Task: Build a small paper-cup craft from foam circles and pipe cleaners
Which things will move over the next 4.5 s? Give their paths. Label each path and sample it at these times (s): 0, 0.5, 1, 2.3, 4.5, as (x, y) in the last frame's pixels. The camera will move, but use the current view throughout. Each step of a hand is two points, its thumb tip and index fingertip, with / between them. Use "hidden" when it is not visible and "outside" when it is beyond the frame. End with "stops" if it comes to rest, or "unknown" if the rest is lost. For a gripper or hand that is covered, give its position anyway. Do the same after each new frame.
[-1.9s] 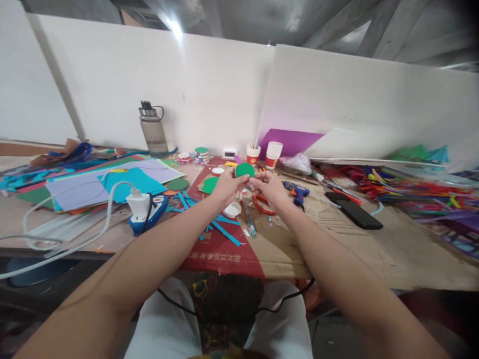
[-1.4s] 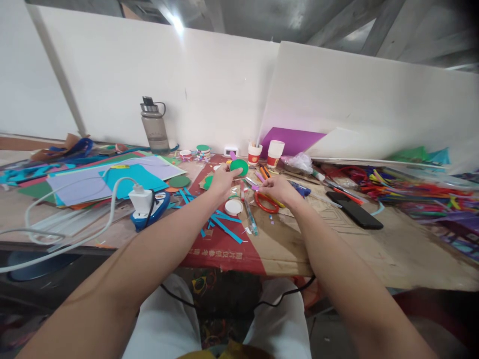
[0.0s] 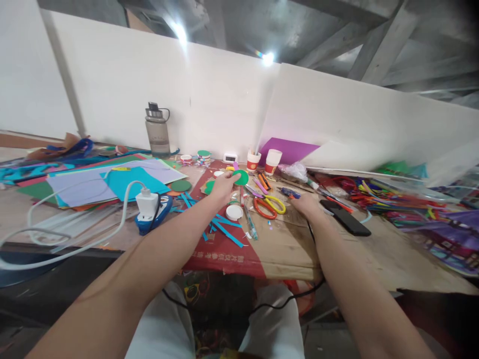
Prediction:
blue hot glue gun: (291, 194) (284, 175) (277, 180) (271, 182) (294, 196)
right hand: (290, 200)/(293, 199) (273, 187)/(277, 182) (270, 189)/(270, 177) (266, 192)/(266, 180) (294, 195)/(298, 194)

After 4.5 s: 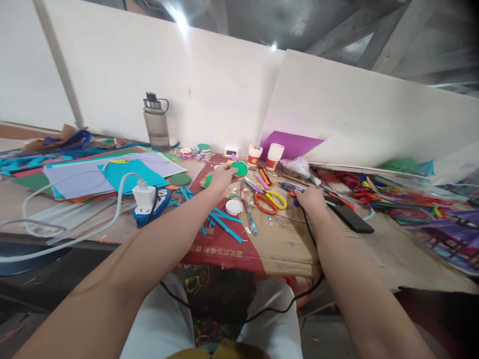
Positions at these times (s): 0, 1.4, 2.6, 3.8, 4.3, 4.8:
green-topped cup piece with purple strips: (239, 170) (245, 173) (244, 174) (249, 178) stops
left hand: (239, 169)/(237, 167) (246, 173)/(244, 171) (250, 178)/(246, 173) (250, 182)/(249, 176) (250, 179)/(250, 175) (254, 183)/(250, 178)
right hand: (295, 190)/(299, 190) (248, 180)/(256, 184) (247, 180)/(254, 184) (248, 182)/(254, 183) (250, 180)/(255, 182) (248, 183)/(255, 183)

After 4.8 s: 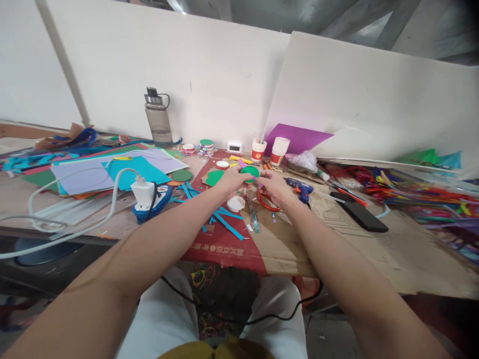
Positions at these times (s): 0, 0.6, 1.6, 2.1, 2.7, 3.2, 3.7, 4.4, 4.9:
green-topped cup piece with purple strips: (250, 174) (248, 174) (251, 175) (248, 173) (250, 173) (247, 170) (233, 161) (237, 164) (244, 164)
white paper cup bottom: (236, 203) (236, 203) (236, 203) (236, 203) (236, 203) (236, 203) (236, 203) (236, 203) (253, 171)
left hand: (256, 178)/(252, 173) (248, 175)/(247, 171) (257, 173)/(255, 175) (255, 172)/(251, 172) (257, 171)/(251, 172) (248, 174)/(247, 168) (233, 163)/(228, 160) (238, 166)/(234, 163) (245, 165)/(245, 161)
right hand: (250, 179)/(257, 178) (254, 174)/(257, 175) (254, 173)/(260, 178) (251, 177)/(256, 176) (249, 177)/(254, 178) (253, 173)/(260, 176) (260, 173)/(262, 176) (229, 210)/(235, 202) (251, 177)/(254, 162)

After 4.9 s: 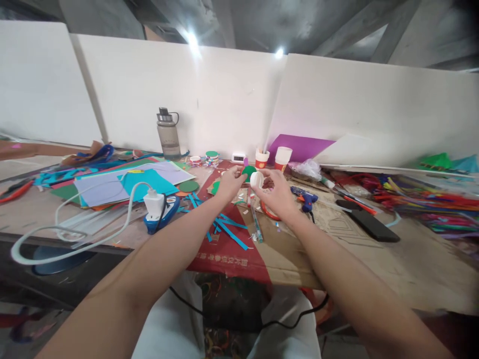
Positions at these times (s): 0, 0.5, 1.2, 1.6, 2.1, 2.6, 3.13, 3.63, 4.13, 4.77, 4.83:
green-topped cup piece with purple strips: (249, 174) (256, 174) (258, 174) (259, 175) (255, 182) (258, 183) (258, 176) (257, 176) (241, 172) stops
white paper cup bottom: (257, 181) (262, 176) (263, 176) (264, 176) (255, 177) (260, 179) (263, 176) (262, 177) (259, 194) (257, 200) (257, 200)
left hand: (249, 175)/(249, 171) (258, 182)/(265, 172) (258, 181)/(263, 176) (260, 180)/(264, 177) (253, 180)/(256, 176) (260, 179)/(263, 177) (262, 178)/(265, 174) (257, 169)/(261, 171) (236, 166)/(242, 166) (249, 173)/(246, 170) (250, 174)/(246, 170)
right hand: (255, 186)/(257, 172) (261, 184)/(262, 167) (262, 184)/(264, 168) (263, 184)/(263, 168) (271, 173)/(270, 169) (268, 175)/(266, 175) (260, 183)/(265, 172) (259, 183)/(265, 172) (256, 198)/(262, 195) (263, 188)/(266, 188) (268, 185)/(270, 186)

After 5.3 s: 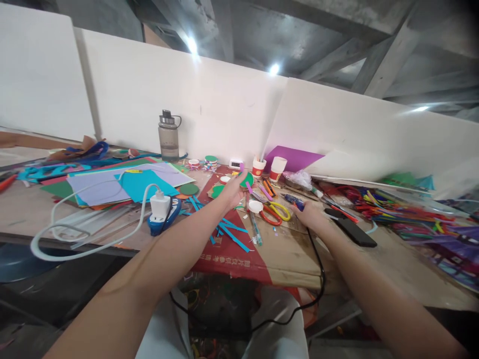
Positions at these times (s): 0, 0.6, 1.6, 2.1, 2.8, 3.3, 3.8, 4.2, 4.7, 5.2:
blue hot glue gun: (297, 203) (302, 181) (277, 181) stops
left hand: (248, 170)/(250, 176) (236, 166)/(246, 173) (242, 168)/(249, 179) (242, 167)/(249, 175) (239, 165)/(242, 172) (242, 166)/(246, 174) (244, 168)/(250, 178) (245, 168)/(251, 178) (240, 165)/(245, 172) (240, 164)/(245, 172)
right hand: (291, 207)/(301, 207) (294, 193)/(296, 189) (266, 189)/(266, 177) (266, 188)/(266, 178) (266, 189)/(265, 182) (267, 188)/(267, 180) (268, 187)/(267, 179) (268, 187)/(267, 179) (267, 189)/(267, 179) (268, 188)/(267, 184)

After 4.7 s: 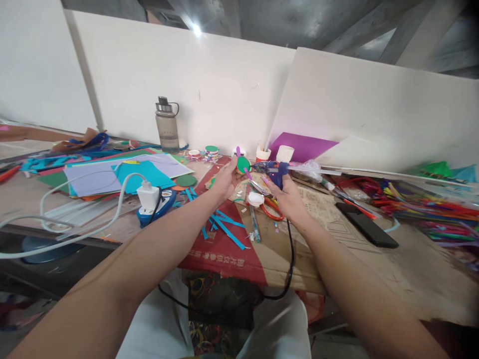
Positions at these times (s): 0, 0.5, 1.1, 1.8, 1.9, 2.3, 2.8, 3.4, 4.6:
green-topped cup piece with purple strips: (243, 165) (243, 165) (242, 165) (248, 174) (248, 174) (246, 173) (244, 170) (247, 174) (242, 167)
blue hot glue gun: (276, 172) (277, 171) (277, 171) (274, 173) (274, 173) (272, 175) (270, 176) (274, 173) (265, 178)
left hand: (237, 154)/(243, 162) (237, 153)/(244, 162) (234, 152)/(244, 162) (239, 159)/(252, 169) (239, 159)/(252, 169) (239, 158)/(255, 165) (236, 156)/(252, 166) (240, 158)/(257, 171) (235, 153)/(251, 163)
right hand: (267, 180)/(268, 169) (268, 179)/(268, 174) (268, 181)/(269, 172) (267, 183)/(265, 172) (267, 182)/(265, 172) (263, 184)/(262, 174) (261, 185)/(260, 176) (266, 182)/(264, 171) (260, 189)/(259, 180)

